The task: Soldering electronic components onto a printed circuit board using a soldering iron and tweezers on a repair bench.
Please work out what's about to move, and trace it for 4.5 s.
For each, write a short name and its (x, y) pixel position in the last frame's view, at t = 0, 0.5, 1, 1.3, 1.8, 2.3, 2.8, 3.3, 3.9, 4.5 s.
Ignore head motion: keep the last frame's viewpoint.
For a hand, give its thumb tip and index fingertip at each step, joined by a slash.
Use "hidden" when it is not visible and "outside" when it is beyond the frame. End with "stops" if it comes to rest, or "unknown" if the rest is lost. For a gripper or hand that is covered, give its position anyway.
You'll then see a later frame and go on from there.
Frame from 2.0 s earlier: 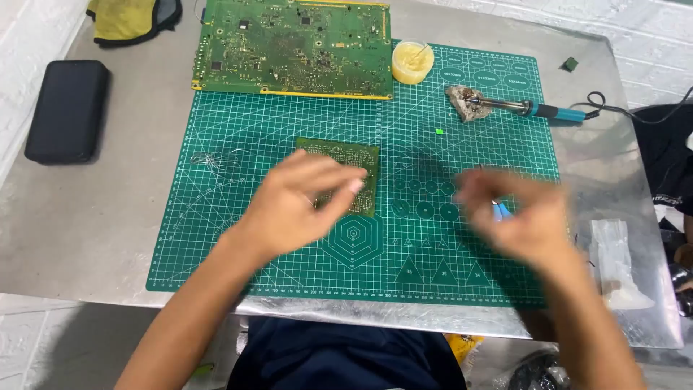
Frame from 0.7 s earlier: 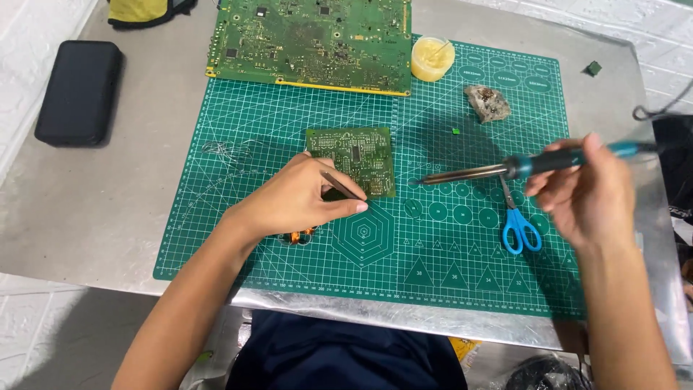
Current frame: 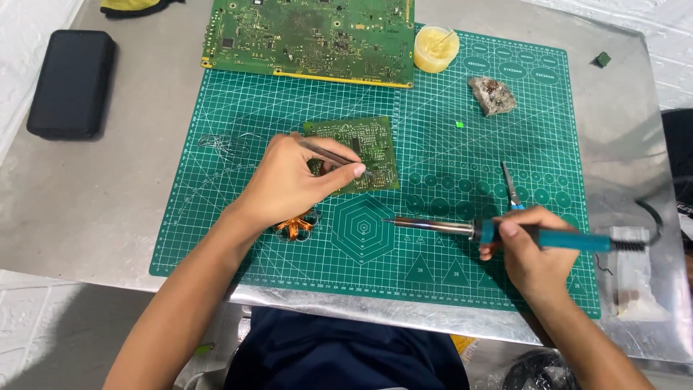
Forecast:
teal soldering iron: (485, 231) (474, 232) (465, 230) stops
metal tweezers: (334, 157) (341, 164) (344, 165) (345, 166) (345, 166) (346, 160) (348, 160) (349, 162) (350, 164) (352, 168)
left hand: (360, 169)/(360, 167) (365, 175)/(368, 174) (366, 177)/(369, 169) (366, 179)/(369, 171) (368, 179)/(369, 172) (371, 170)/(359, 185) (371, 173)/(361, 182) (373, 176)/(364, 185) (374, 179)/(365, 184) (371, 180)/(367, 173)
right hand: (503, 225)/(500, 229) (491, 241)/(486, 227) (481, 238)/(480, 224) stops

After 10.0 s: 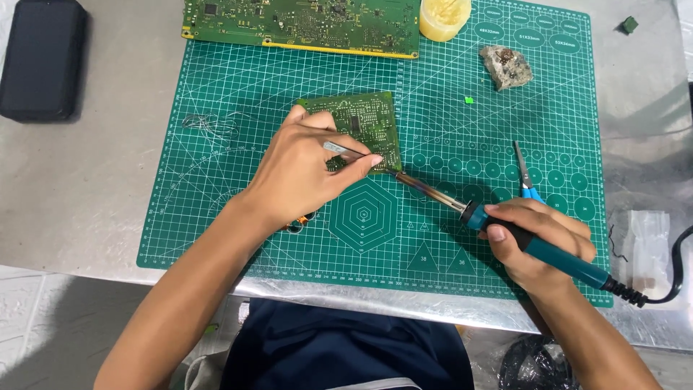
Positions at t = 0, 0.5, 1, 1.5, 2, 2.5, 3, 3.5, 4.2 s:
teal soldering iron: (475, 217) (490, 213) (612, 148) (488, 201) (483, 200) (539, 177) (483, 190) (492, 189) (482, 189)
metal tweezers: (353, 155) (343, 146) (278, 94) (345, 139) (345, 140) (246, 63) (285, 89) stops
left hand: (372, 164)/(365, 153) (374, 159)/(370, 151) (333, 104)/(328, 127) (372, 159)/(364, 153) (374, 159)/(364, 155) (271, 58)/(236, 114) (320, 96)/(310, 114) (324, 101)/(303, 129) (327, 105)/(300, 130)
right hand: (493, 226)/(492, 210) (511, 228)/(509, 206) (649, 152)/(634, 159) (510, 203)/(513, 194) (504, 203)/(507, 194) (570, 170)/(564, 177) (506, 187)/(503, 182) (515, 187)/(514, 184) (504, 188)/(503, 182)

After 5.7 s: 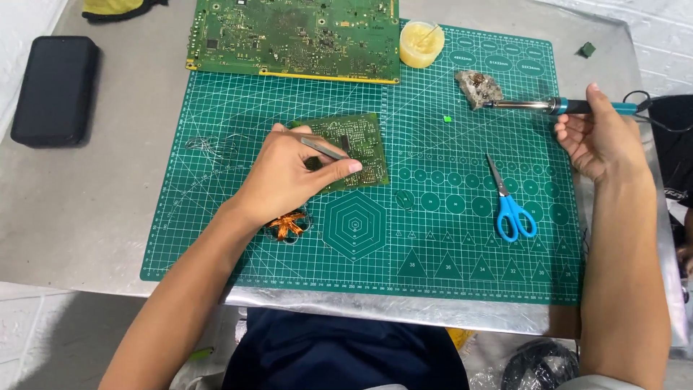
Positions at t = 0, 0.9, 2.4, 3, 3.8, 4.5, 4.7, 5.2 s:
teal soldering iron: (560, 106) (561, 104) (554, 86) (561, 90) (553, 86) (552, 121) stops
metal tweezers: (328, 153) (328, 151) (299, 124) stops
left hand: (357, 171)/(353, 169) (355, 167)/(346, 172) (331, 139)/(321, 155) (331, 140)/(321, 158) (331, 137)/(321, 154) (330, 139)/(322, 150) (329, 139)/(324, 148) (325, 134)/(323, 141)
right hand: (588, 84)/(574, 110) (589, 91)/(574, 113) (579, 77)/(561, 105) (582, 80)/(579, 98) (564, 95)/(556, 68) (562, 139)/(560, 121) (563, 143)/(562, 122) (557, 146)/(563, 114)

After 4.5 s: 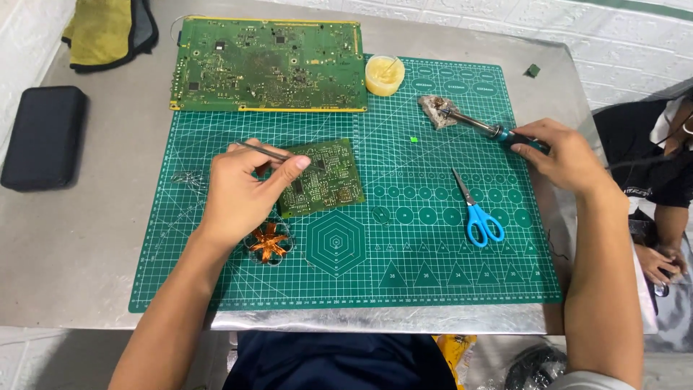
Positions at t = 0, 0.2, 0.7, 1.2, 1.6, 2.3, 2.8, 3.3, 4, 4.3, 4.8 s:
metal tweezers: (277, 155) (274, 155) (276, 155) (268, 151) (299, 167) (425, 167) hidden hidden (480, 165) (486, 163) hidden
small green circuit board: (316, 178) (316, 178) (316, 178) (316, 178) (316, 178) (316, 178) (349, 153) (346, 150) (348, 147) (350, 152) (365, 185)
left hand: (303, 165)/(298, 175) (302, 165)/(299, 173) (298, 161)/(297, 167) (291, 154)/(294, 148) (307, 154)/(310, 150) (316, 240)/(314, 124) (340, 196)/(333, 136) (347, 202)/(313, 114) (346, 195)/(336, 132) (353, 212)/(320, 106) (353, 239)/(348, 130)
right hand: (516, 150)/(513, 134) (517, 153)/(515, 135) (511, 157)/(514, 128) (512, 155)/(515, 126) (486, 155)/(495, 144) (426, 176)/(420, 176) (441, 176)/(432, 173) (414, 212)/(430, 204) (392, 205)/(377, 185) (405, 204)/(407, 174) (406, 242)/(421, 145)

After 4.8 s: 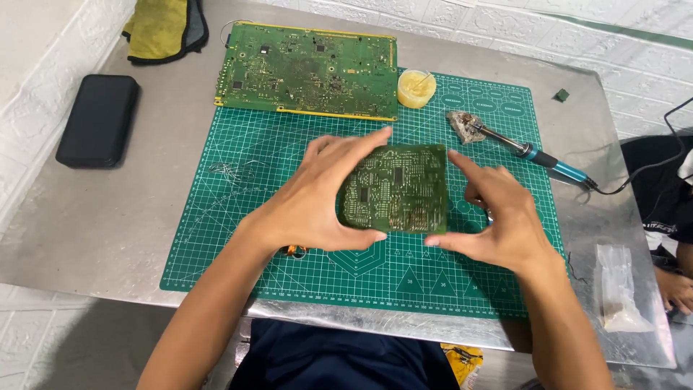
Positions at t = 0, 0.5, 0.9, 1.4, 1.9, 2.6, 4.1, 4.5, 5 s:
metal tweezers: hidden hidden hidden hidden hidden (526, 190) (516, 182) (514, 183) (502, 193)
small green circuit board: (394, 188) (399, 189) (405, 189) (411, 184) (411, 183) (403, 175) (392, 195) (392, 203) (385, 232)
left hand: (381, 237)/(388, 133) (376, 227)/(409, 163) (383, 228)/(411, 165) (391, 231)/(380, 154) (391, 226)/(380, 156) (423, 239)/(369, 119) (391, 253)/(392, 137) (390, 261)/(393, 137) (373, 282)/(407, 169)
right hand: (430, 246)/(453, 155) (421, 246)/(451, 146) (424, 244)/(454, 157) (431, 239)/(471, 151) (430, 234)/(477, 152) (406, 247)/(454, 170) (432, 225)/(438, 195) (427, 236)/(437, 201) (419, 269)/(437, 239)

